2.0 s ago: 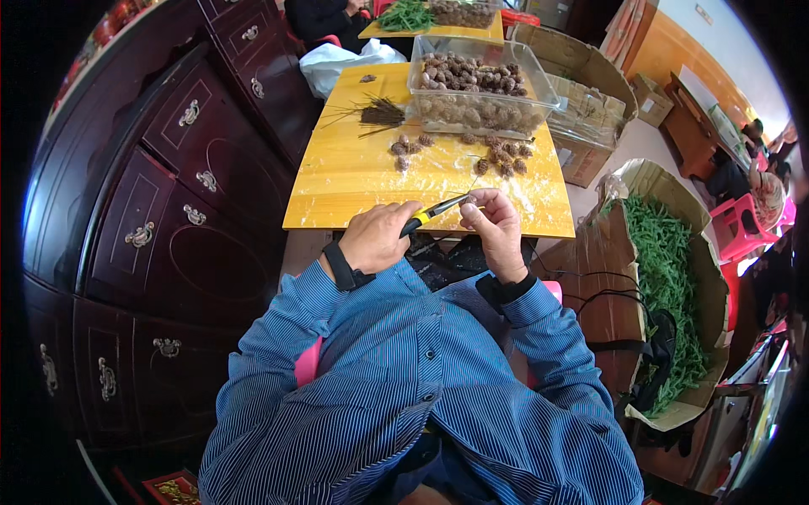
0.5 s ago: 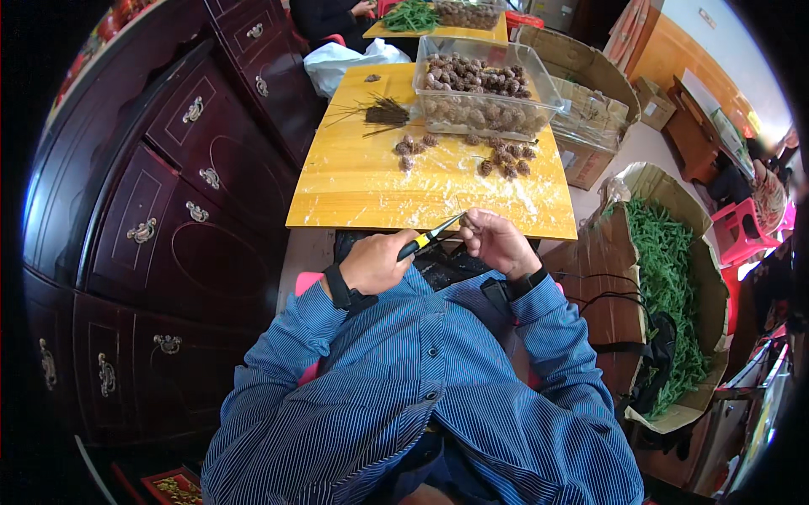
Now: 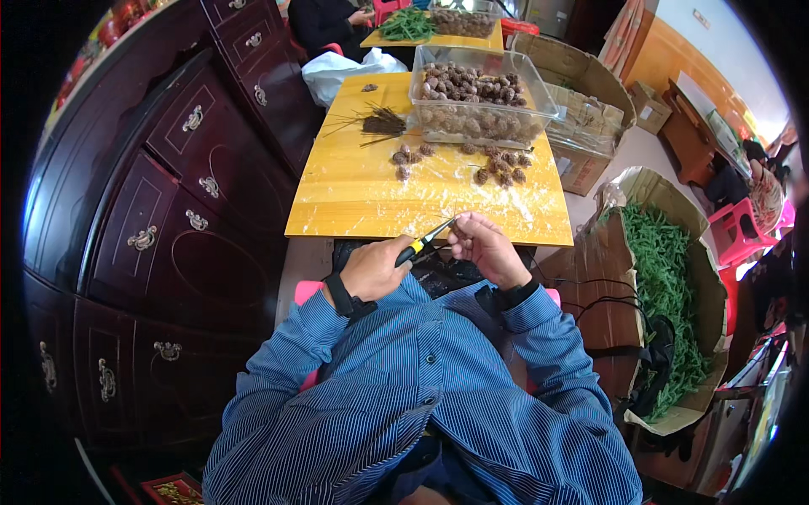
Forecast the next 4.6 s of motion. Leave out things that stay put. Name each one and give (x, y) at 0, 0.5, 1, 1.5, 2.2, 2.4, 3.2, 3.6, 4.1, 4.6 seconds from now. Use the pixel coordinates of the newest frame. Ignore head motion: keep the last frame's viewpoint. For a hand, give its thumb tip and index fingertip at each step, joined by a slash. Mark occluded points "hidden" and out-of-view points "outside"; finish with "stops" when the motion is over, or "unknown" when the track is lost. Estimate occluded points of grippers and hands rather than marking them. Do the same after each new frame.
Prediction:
yellow and black needle-nose pliers: (418, 245) (405, 230) (410, 236) (413, 235) (444, 219) (452, 215) (394, 205) (367, 206) (355, 202) (344, 204)
small wired pine cone: (460, 235) (514, 190) hidden hidden hidden hidden hidden hidden hidden hidden
cluster of small pine cones: (503, 167) (503, 167) (497, 165) (472, 163) (470, 164) (470, 164) (470, 164) (470, 164) (455, 166) (434, 164)
left hand: (408, 268)/(411, 243) (397, 252)/(395, 226) (400, 257)/(398, 234) (405, 258)/(400, 236) (441, 234)/(436, 213) (435, 228)/(435, 209) (395, 223)/(384, 197) (368, 219)/(356, 200) (354, 216)/(344, 199) (340, 220)/(334, 199)
right hand: (464, 217)/(455, 226) (518, 177)/(511, 180) (506, 159)/(516, 147) (486, 152)/(495, 139) (445, 221)/(432, 217) (440, 237)/(423, 238) (429, 258)/(416, 253) (476, 205)/(491, 170) (472, 192)/(472, 165) (539, 178)/(544, 167)

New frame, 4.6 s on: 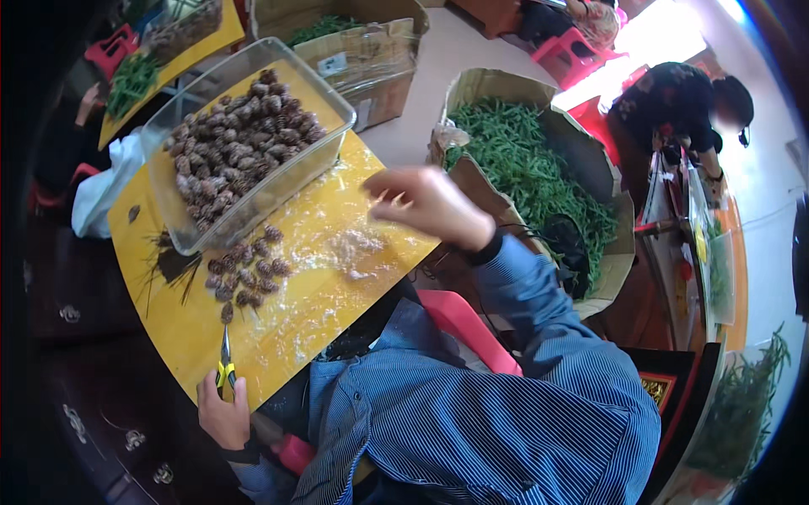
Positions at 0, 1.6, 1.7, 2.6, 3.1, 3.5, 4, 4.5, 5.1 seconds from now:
yellow and black needle-nose pliers: (225, 367) (209, 364) (208, 363) (215, 351) (216, 352) (218, 351) (215, 354) (215, 356) (222, 378)
bunch of green artificial sprigs: hidden (471, 143) (469, 153) (522, 135) (451, 132) (344, 219) (331, 227) (337, 235) (340, 242)
green artificial pine sprig: hidden hidden hidden hidden hidden hidden hidden (357, 216) (344, 344)
right hand: (376, 215)/(371, 191) (468, 152)/(479, 139) (462, 160)/(472, 144) (531, 145)/(533, 132) (450, 156)/(439, 133) (348, 262)/(337, 234) (342, 217)/(324, 196) (363, 207)/(347, 194) (348, 308)/(324, 322)

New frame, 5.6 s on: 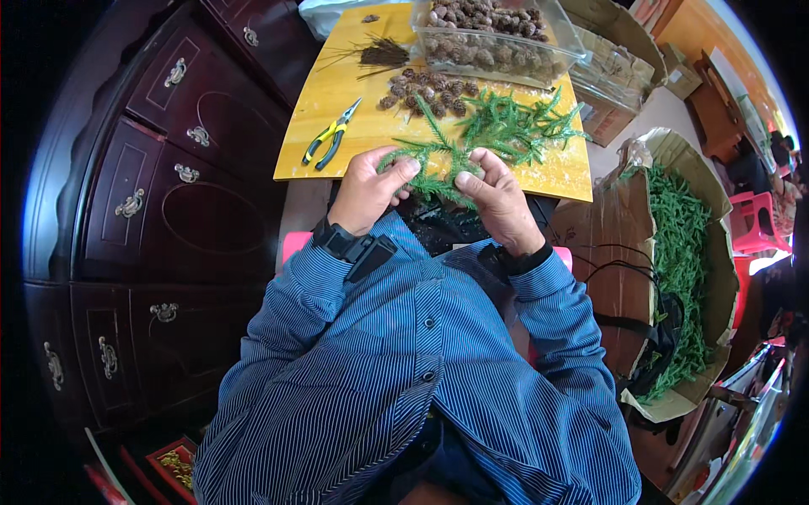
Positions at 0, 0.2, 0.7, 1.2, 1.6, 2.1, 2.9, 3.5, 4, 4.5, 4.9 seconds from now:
green artificial pine sprig: (434, 164) (437, 163) (439, 157) (435, 169) (429, 173) (430, 200) (429, 223) (426, 218) (443, 203) (443, 196) (440, 193)
brown pine cone with wire stem: hidden hidden hidden hidden hidden hidden hidden hidden hidden (427, 114) (402, 126)
left hand: (419, 166)/(420, 166) (417, 167)/(419, 165) (409, 178)/(418, 156) (393, 167)/(404, 161) (389, 165)/(397, 165) (405, 177)/(408, 188) (425, 199)/(424, 201) (425, 196)/(428, 196) (420, 127)/(418, 118) (417, 120)/(418, 105) (407, 129)/(404, 119)
right hand: (464, 172)/(460, 156) (463, 174)/(466, 155) (462, 174)/(470, 158) (444, 186)/(441, 175) (441, 189)/(425, 188) (459, 171)/(450, 149) (436, 191)/(434, 192) (434, 188)/(428, 190) (453, 178)/(451, 183) (458, 174)/(456, 176) (456, 175)/(458, 176)

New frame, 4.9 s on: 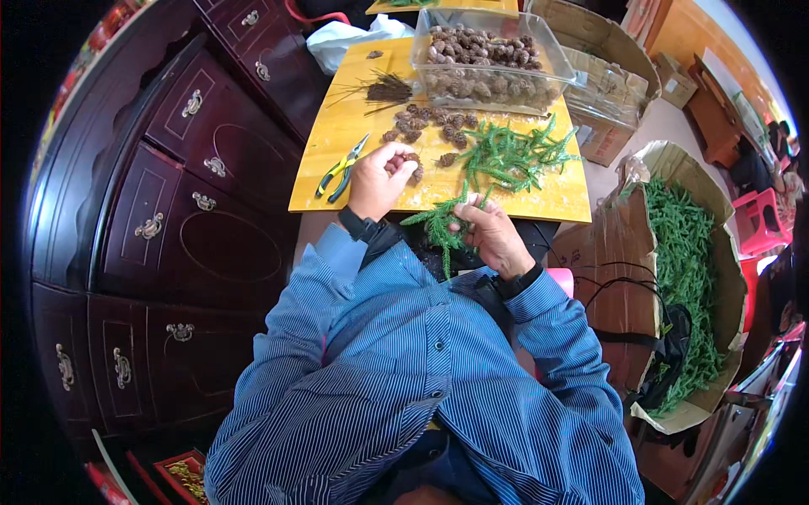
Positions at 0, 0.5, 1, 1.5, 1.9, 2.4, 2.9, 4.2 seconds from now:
green artificial pine sprig: (444, 223) (444, 222) (439, 236) (446, 241) (442, 237) (443, 247) (439, 251) (459, 264)
brown pine cone with wire stem: (406, 160) (396, 151) (433, 199) (443, 210) (436, 211) (435, 231) (436, 239) (456, 248)
small brown pine cone: (416, 173) (406, 157) stops
left hand: (411, 164)/(407, 153) (394, 159)/(392, 149) (427, 210)/(425, 195) (429, 221)/(436, 211) (425, 225)/(434, 214) (430, 226)/(426, 218) (428, 224)/(431, 218) (430, 234)/(437, 224)
right hand: (458, 206)/(460, 206) (461, 202)/(461, 205) (449, 211)/(449, 215) (452, 209)/(443, 213) (452, 205)/(442, 206) (449, 220)/(447, 212) (444, 227)/(444, 217) (449, 225)/(452, 235)

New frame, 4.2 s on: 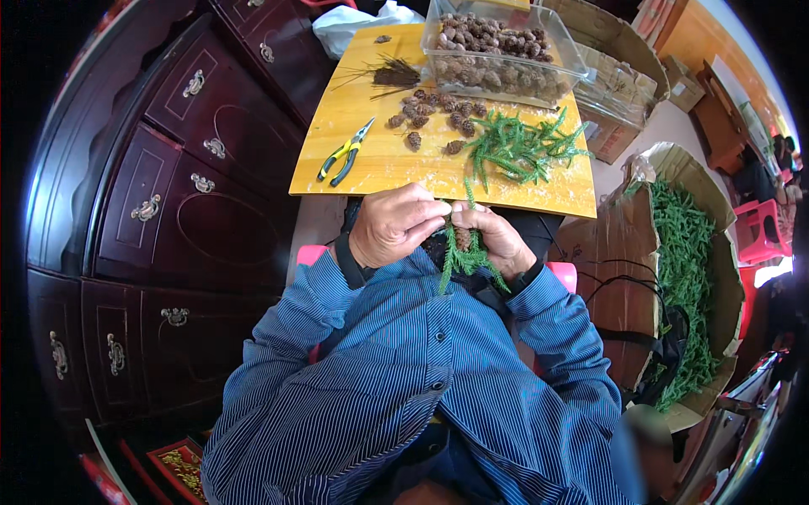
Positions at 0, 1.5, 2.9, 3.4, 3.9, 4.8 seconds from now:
yellow and black needle-nose pliers: (351, 146) (351, 146) (396, 229) (402, 220) (415, 224) (407, 232)
green artificial pine sprig: (465, 252) (449, 246) (451, 236) (449, 241) (460, 216) (464, 222)
brown pine cone with wire stem: (463, 236) (451, 230) (456, 221) (453, 226) hidden hidden
left hand: (437, 221)/(445, 211) (384, 194)/(384, 183) (385, 245)/(388, 224) (392, 235)/(394, 209) (406, 243)/(404, 225) (396, 249)/(399, 226)
right hand: (456, 213)/(458, 224) (450, 207)/(446, 223) (462, 195)/(454, 203) (458, 201)/(450, 207) (456, 207)/(468, 197) (444, 222)/(449, 214)

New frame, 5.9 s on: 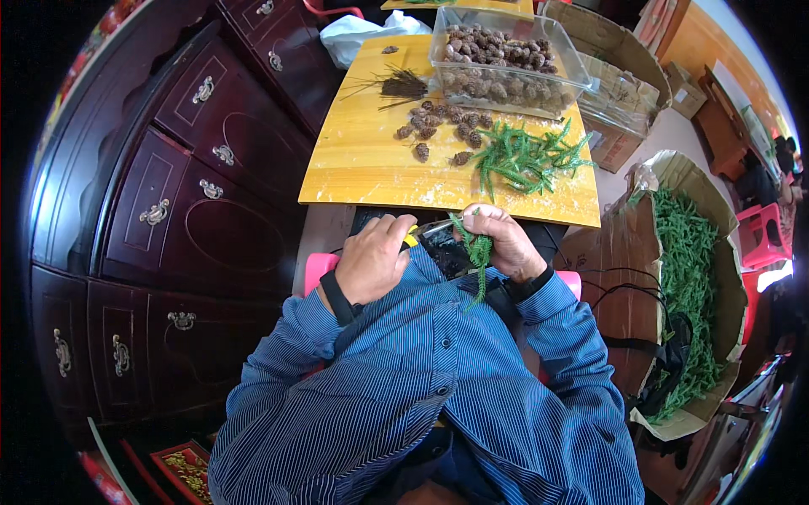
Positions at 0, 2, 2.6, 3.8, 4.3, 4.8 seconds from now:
green artificial pine sprig: (477, 249) (476, 242) (460, 256) (462, 249) (491, 264) (467, 250)

